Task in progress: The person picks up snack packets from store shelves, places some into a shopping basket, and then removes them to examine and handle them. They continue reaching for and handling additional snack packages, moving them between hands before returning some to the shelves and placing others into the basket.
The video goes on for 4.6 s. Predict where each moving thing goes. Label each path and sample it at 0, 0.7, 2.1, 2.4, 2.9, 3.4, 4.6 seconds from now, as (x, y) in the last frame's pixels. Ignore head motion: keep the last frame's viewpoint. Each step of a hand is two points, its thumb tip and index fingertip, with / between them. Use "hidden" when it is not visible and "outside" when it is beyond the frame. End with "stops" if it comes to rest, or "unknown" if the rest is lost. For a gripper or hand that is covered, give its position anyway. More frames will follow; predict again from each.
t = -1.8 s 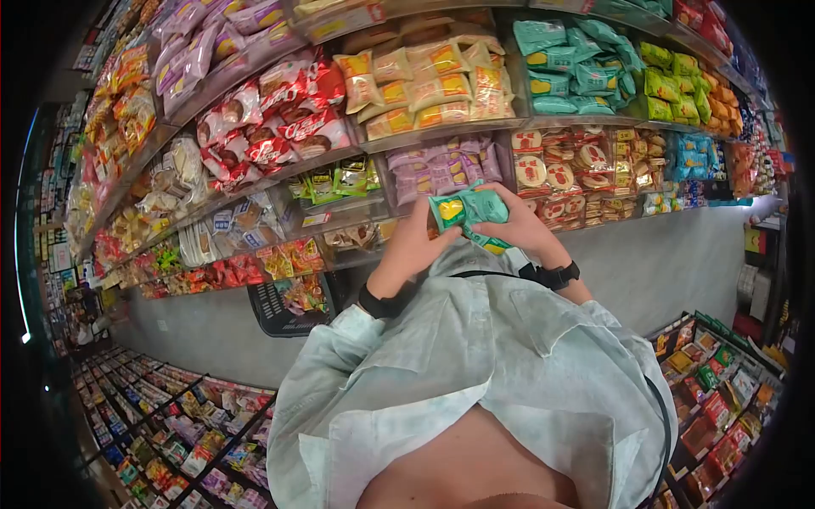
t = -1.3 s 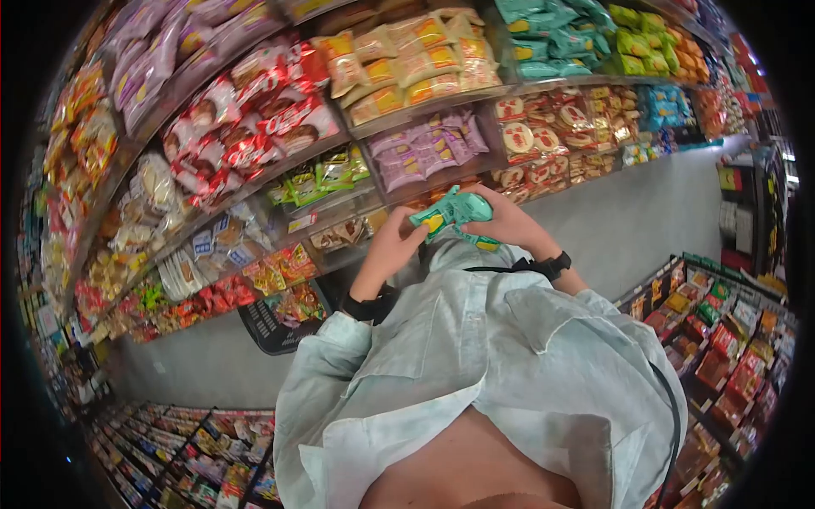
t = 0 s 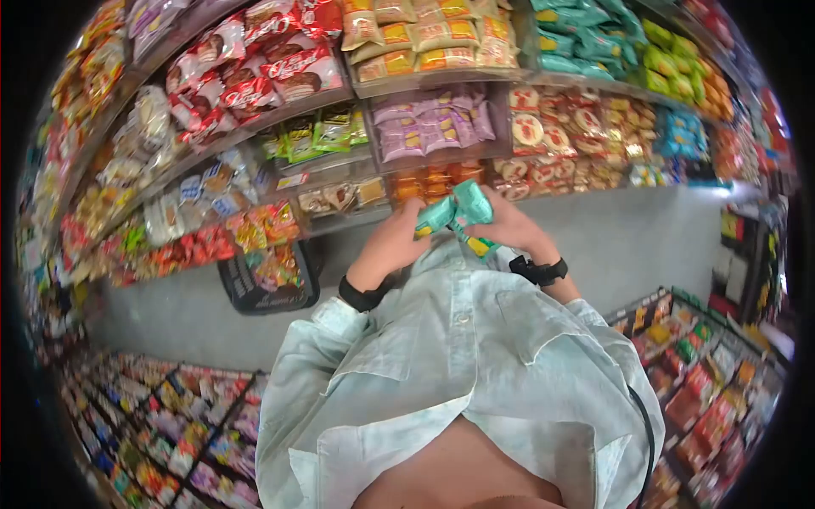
teal snack packet: (434, 216) (454, 259) (557, 54) stops
teal snack packet: (476, 239) (494, 291) (628, 212) (623, 117) (616, 67) stops
teal snack packet: (472, 201) (516, 269) (611, 213) (594, 118) (575, 104) (558, 84) (558, 29)
left hand: (430, 238)/(419, 210) (439, 276)/(443, 243) (636, 167)/(642, 140) (636, 133)/(630, 103) (624, 75)/(606, 49) (665, 90)/(649, 58) (632, 50)/(608, 49)
right hand: (464, 232)/(464, 193) (495, 310)/(508, 273) (640, 225)/(648, 206) (658, 134)/(655, 112) (663, 104)/(655, 83) (665, 99)/(673, 78) (648, 107)/(648, 95)

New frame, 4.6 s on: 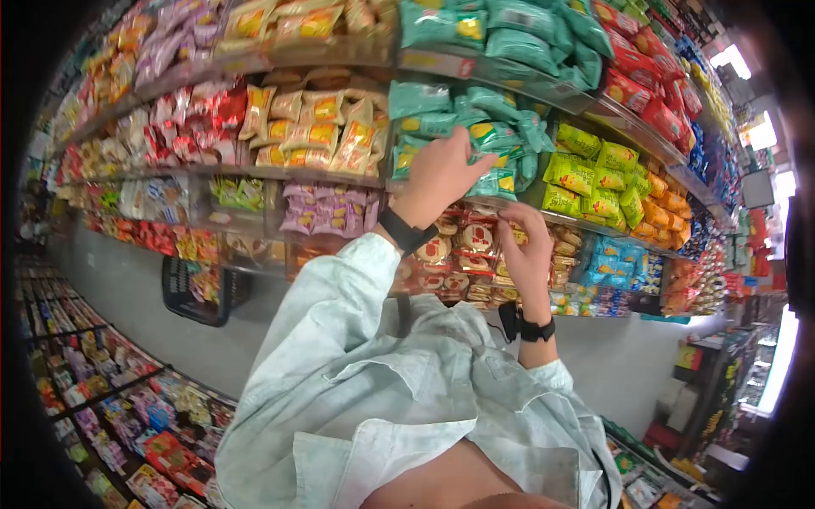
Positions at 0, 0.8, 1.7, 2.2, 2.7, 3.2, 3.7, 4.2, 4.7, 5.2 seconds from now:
teal snack packet: (492, 137) (514, 108) hidden hidden hidden hidden hidden hidden hidden hidden
left hand: (494, 158)/(461, 157) (301, 357)/(305, 358) outside (157, 404)/(160, 405) (201, 427)/(208, 433) (174, 335)/(173, 328) (165, 325)/(162, 318) (167, 325)/(164, 319) stops
right hand: (505, 226)/(507, 213) (475, 391)/(475, 392) (396, 407)/(399, 405) (278, 377)/(282, 375) (204, 304)/(207, 305) (185, 299)/(190, 297) (189, 272)/(183, 254) (194, 278)/(188, 264) (194, 271)/(191, 263) (198, 277)/(194, 264)

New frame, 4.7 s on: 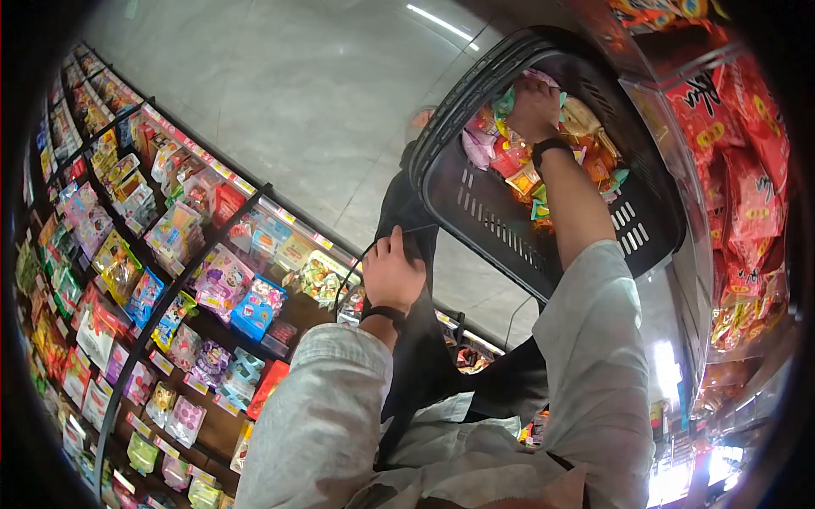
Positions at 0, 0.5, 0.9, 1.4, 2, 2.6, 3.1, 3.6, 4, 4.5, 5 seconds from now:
purple snack packet: hidden hidden hidden (563, 154) (585, 183) outside outside outside outside (740, 435) hidden
teal snack packet: hidden hidden hidden (560, 171) (570, 204) outside outside outside outside (723, 464) (732, 455)
teal snack packet: hidden hidden hidden hidden hidden hidden hidden hidden outside (706, 453) (716, 446)
teal snack packet: hidden hidden hidden hidden (586, 205) outside outside outside outside (724, 440) (732, 435)
left hand: (411, 258)/(395, 227) (416, 262)/(401, 230) (415, 262)/(400, 231) (417, 262)/(400, 231) (409, 248)/(393, 214) outside outside outside (674, 506)/(686, 495) (739, 439)/(742, 426) (734, 448)/(740, 435)
right hand: (517, 110)/(514, 80) (521, 131)/(523, 89) (527, 131)/(538, 104) (565, 186)/(579, 150) (571, 217)/(600, 182) outside outside outside outside/(658, 508) (713, 463)/(732, 442) (722, 457)/(737, 437)

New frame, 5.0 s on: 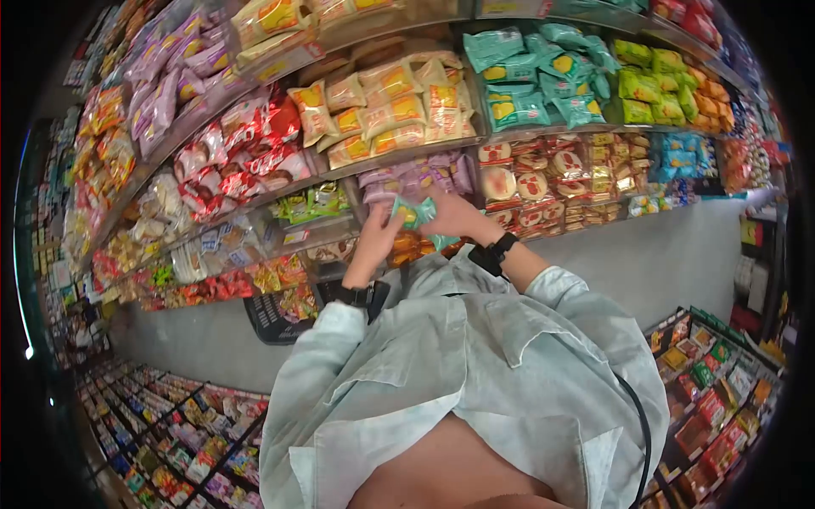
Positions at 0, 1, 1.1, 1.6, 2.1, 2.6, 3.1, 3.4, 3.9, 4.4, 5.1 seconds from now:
teal snack packet: (406, 213) (542, 107) (542, 109) (558, 105) (548, 90) (531, 90) hidden hidden hidden hidden hidden
teal snack packet: (442, 239) (608, 207) (634, 184) (622, 119) (621, 119) (616, 111) (616, 111) (616, 111) (616, 111) hidden hidden
teal snack packet: (427, 210) (632, 184) (660, 171) (625, 106) (619, 101) (579, 141) (522, 71) (521, 73) (521, 73) hidden hidden
left hand: (400, 213)/(395, 204) (512, 99)/(491, 85) (507, 98)/(494, 85) (543, 128)/(532, 91) (535, 106)/(515, 74) (577, 173)/(568, 130) (518, 101)/(499, 76) (524, 126)/(507, 96) (467, 330)/(463, 327) (439, 380)/(443, 376) (397, 419)/(398, 418)
right hand: (423, 232)/(423, 199) (625, 187)/(624, 155) (659, 171)/(656, 144) (630, 101)/(641, 88) (623, 107)/(635, 91) (581, 137)/(595, 117) (549, 103)/(561, 71) (572, 128)/(570, 105) (555, 281)/(551, 277) (470, 309)/(467, 304) (392, 299)/(396, 301)

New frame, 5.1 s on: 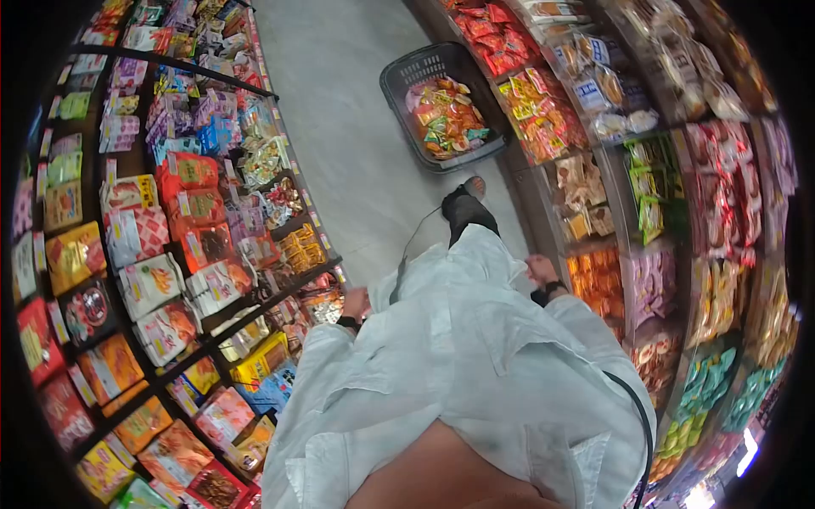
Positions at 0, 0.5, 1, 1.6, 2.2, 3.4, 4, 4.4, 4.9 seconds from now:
red pastry packet: hidden hidden (421, 109) (421, 109) (421, 109) (431, 88) (387, 49) (380, 88) (418, 138)
yellow snack packet: hidden hidden hidden hidden (427, 88) (428, 86) (370, 41) (365, 111) (375, 193)
yellow snack packet: hidden hidden hidden hidden hidden hidden (379, 43) (411, 119) (405, 222)
left hand: (367, 293)/(368, 294) (367, 135)/(363, 135) (359, 108)/(353, 94) (353, 103)/(348, 95) (355, 105)/(349, 96) (358, 84)/(354, 77) (329, 53)/(341, 45) (347, 84)/(379, 68) (393, 121)/(418, 103)
right hand: (525, 259)/(524, 263) (493, 127)/(493, 127) (447, 128)/(450, 132) (430, 100)/(434, 87) (422, 91)/(436, 79) (427, 89)/(431, 82) (363, 45)/(377, 36) (383, 102)/(403, 103) (397, 198)/(417, 203)

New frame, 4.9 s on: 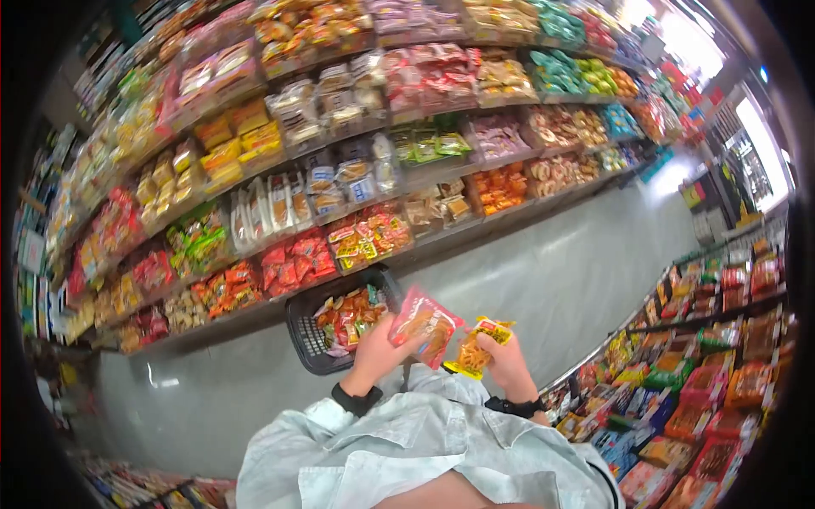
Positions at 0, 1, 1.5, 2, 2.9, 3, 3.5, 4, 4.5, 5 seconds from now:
red pastry packet: (425, 327) (310, 391) (227, 451) (190, 424) (146, 278) (150, 281) (161, 276) stops
yellow snack packet: (472, 355) (340, 415) (230, 474) (178, 430) (124, 314) (128, 318) (141, 351) (140, 404) (186, 481) (271, 489)
yellow snack packet: (494, 331) hidden hidden hidden hidden hidden (146, 340) (144, 405) (212, 499) outside
left hand: (423, 339)/(403, 324) (291, 420)/(286, 416) (221, 479)/(209, 470) (180, 439)/(171, 434) (123, 291)/(121, 276) (127, 290)/(124, 272) (139, 296)/(138, 278) (136, 406)/(145, 400) (189, 483)/(200, 490) (270, 483)/(278, 485)
right hand: (478, 337)/(478, 325) (324, 413)/(320, 401) (219, 476)/(220, 467) (170, 434)/(173, 429) (118, 307)/(128, 299) (124, 312)/(133, 305) (140, 347)/(148, 344) (139, 405)/(144, 400) (199, 484)/(209, 491) outside

